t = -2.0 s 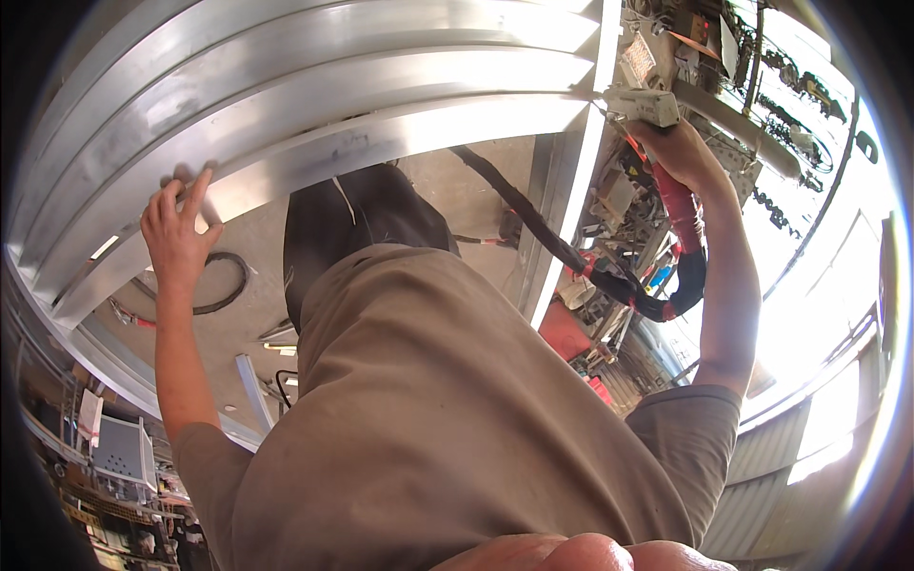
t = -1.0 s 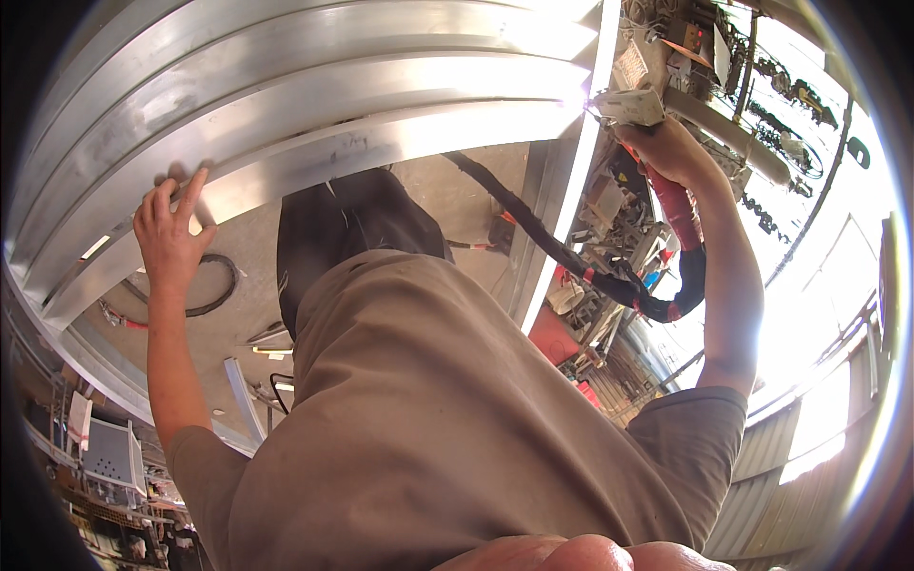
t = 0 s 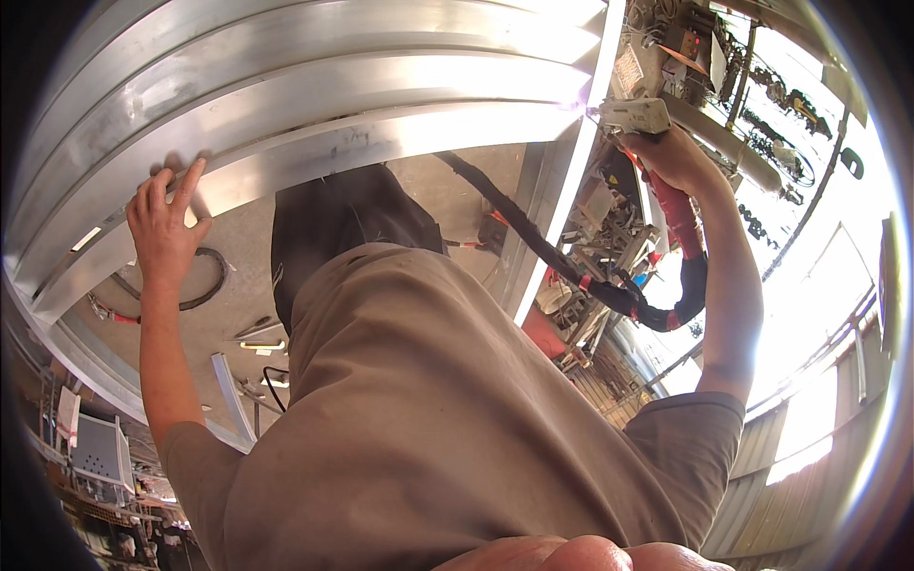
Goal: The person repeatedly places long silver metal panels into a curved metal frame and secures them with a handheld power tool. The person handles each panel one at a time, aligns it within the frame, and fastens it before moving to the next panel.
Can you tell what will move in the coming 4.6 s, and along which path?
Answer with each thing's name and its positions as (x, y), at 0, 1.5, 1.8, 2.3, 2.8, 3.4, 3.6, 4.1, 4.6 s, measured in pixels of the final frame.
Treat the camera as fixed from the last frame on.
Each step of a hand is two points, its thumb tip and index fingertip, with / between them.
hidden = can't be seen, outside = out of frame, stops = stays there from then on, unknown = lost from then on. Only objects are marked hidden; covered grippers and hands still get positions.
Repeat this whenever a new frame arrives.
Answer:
handheld welding gun with red grip: (638, 121) (549, 217) (565, 234) hidden hidden hidden hidden hidden hidden
long silver metal panel: hidden hidden hidden hidden hidden hidden hidden (70, 468) (120, 470)
left hand: (191, 217)/(200, 161) (276, 301)/(264, 287) (259, 283)/(251, 283) (57, 347)/(53, 352) (54, 346)/(52, 349) (52, 348)/(52, 350) (50, 373)/(49, 347) unknown
right hand: (623, 141)/(629, 139) (548, 196)/(542, 199) (564, 220)/(560, 215) (117, 74)/(120, 37) unknown

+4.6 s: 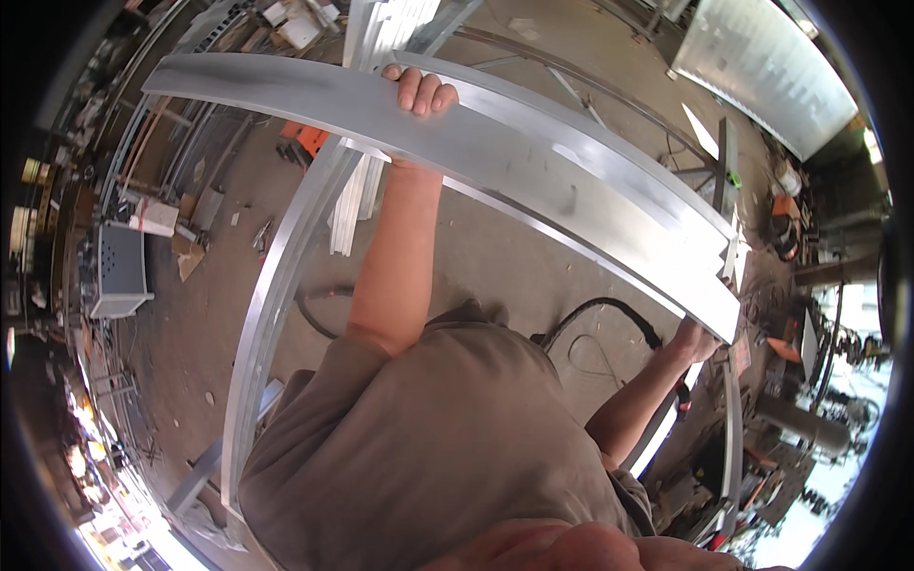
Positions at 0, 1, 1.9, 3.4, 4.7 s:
long silver metal panel: (464, 146) (488, 192) (589, 211) (538, 179) (520, 182)
left hand: (373, 84)/(387, 73) (441, 102)/(495, 101) (509, 139)/(513, 126) (473, 102)/(463, 95) (471, 104)/(393, 135)
right hand: (731, 327)/(730, 290) (713, 371)/(709, 349) (728, 354)/(710, 354) (710, 334)/(708, 330) (715, 328)/(709, 330)

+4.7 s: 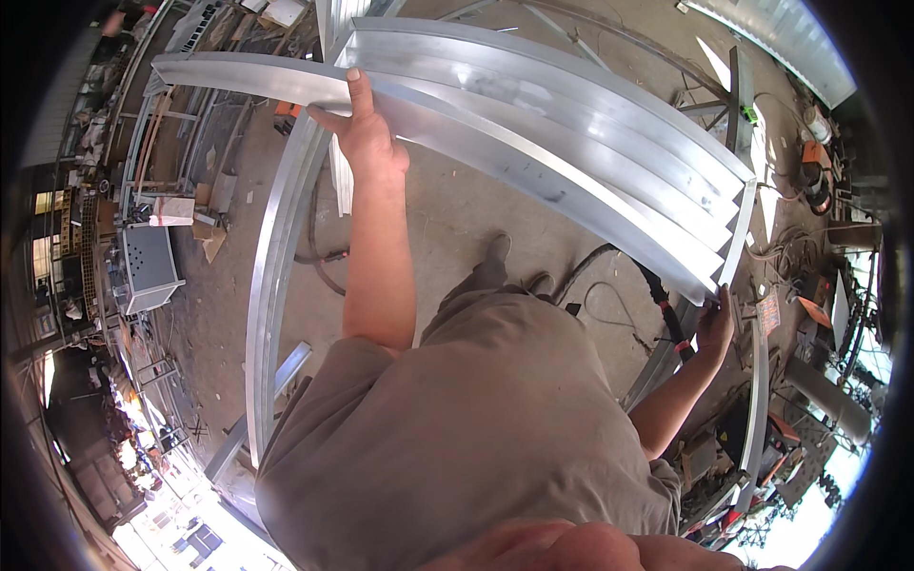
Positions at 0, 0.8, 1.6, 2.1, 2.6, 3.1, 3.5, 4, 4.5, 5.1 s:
long silver metal panel: (450, 131) (465, 82) (635, 212) (518, 198) (558, 226) (565, 230) (568, 234) (566, 228) stops
left hand: (354, 72)/(316, 114) (341, 26)/(342, 28) (663, 228)/(663, 188) (555, 214)/(555, 194) (530, 211)/(534, 190) (519, 211)/(522, 188) (516, 212)/(518, 187) (498, 218)/(531, 183) stops
right hand: (724, 286)/(717, 288) (652, 275)/(638, 296) (806, 293)/(806, 253) (703, 301)/(688, 286) (663, 285)/(652, 281) (651, 281)/(640, 278) (645, 281)/(634, 281) (645, 272)/(637, 267) stops

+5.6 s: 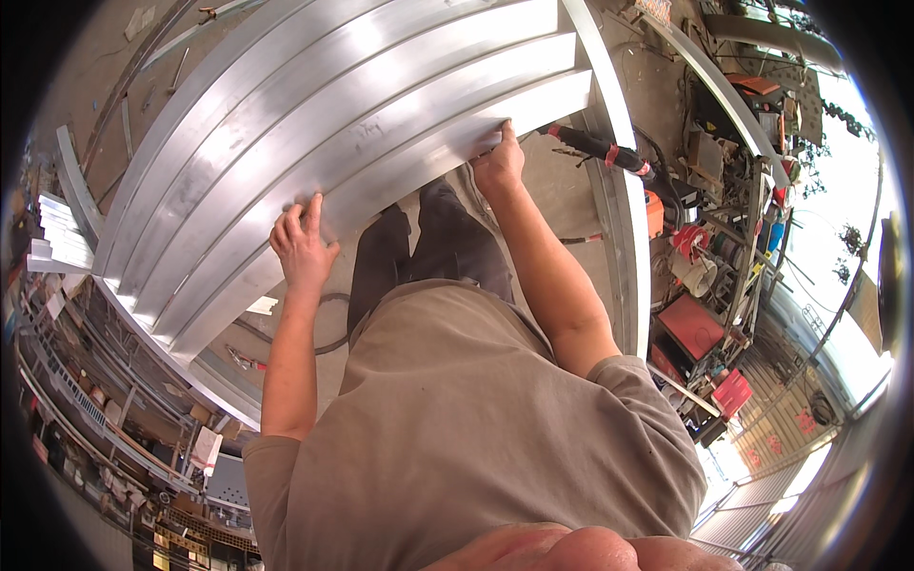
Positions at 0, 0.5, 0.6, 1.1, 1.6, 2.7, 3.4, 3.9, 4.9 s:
handheld welding gun with red grip: (646, 170) (646, 170) (646, 170) (646, 170) (648, 187) (813, 182) (651, 70) (639, 59) (612, 43)
long silver metal panel: (386, 180) (386, 180) (386, 180) (385, 181) (381, 200) (381, 187) (407, 184) stops
right hand: (509, 122)/(494, 120) (510, 122)/(494, 119) (510, 122)/(494, 119) (529, 144)/(532, 138) (631, 163)/(627, 170) (799, 188)/(787, 169) (642, 100)/(661, 100) (634, 88)/(652, 88) (618, 77)/(636, 76)

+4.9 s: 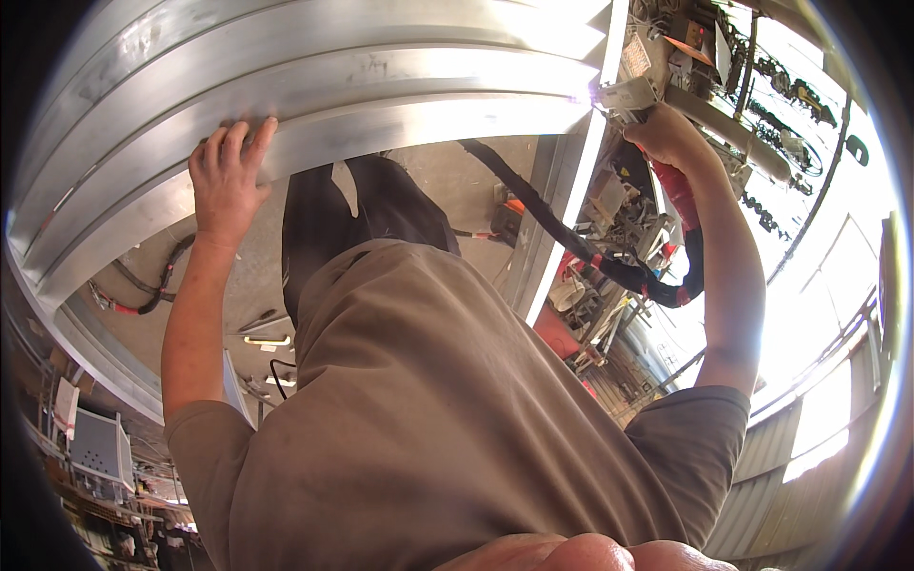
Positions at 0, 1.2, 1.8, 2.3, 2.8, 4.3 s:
handheld welding gun with red grip: (636, 103) (685, 129) (613, 179) (564, 189) hidden hidden
long silver metal panel: (321, 138) (326, 137) (264, 127) stops
left hand: (257, 180)/(271, 119) (256, 180)/(271, 118) (260, 207)/(230, 169) (288, 286)/(268, 280) (187, 280)/(171, 280) (41, 299)/(55, 261)
right hand: (630, 135)/(642, 139) (669, 154)/(671, 153) (606, 161)/(600, 163) (557, 172)/(557, 176) (642, 138)/(649, 136) unknown

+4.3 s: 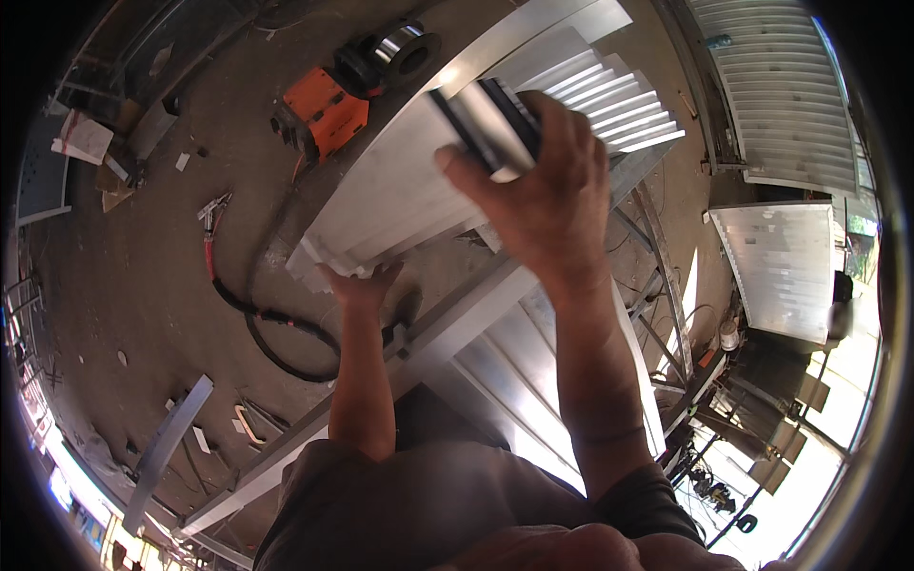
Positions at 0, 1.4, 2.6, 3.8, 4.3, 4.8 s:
bundle of silver metal panels: (414, 178) (574, 356) (586, 372) stops
bundle of silver metal panels: hidden hidden hidden (472, 138) (423, 190) (472, 301)
left hand: (331, 256)/(359, 258) (626, 443)/(614, 422) (599, 455)/(594, 453) (453, 356)/(433, 322) (324, 245)/(363, 230) (303, 266)/(319, 232)
right hand: (457, 162)/(531, 103) (635, 489)/(639, 484) (677, 468)/(682, 463) (590, 63)/(616, 68) (492, 178)/(558, 113) (573, 425)/(658, 387)

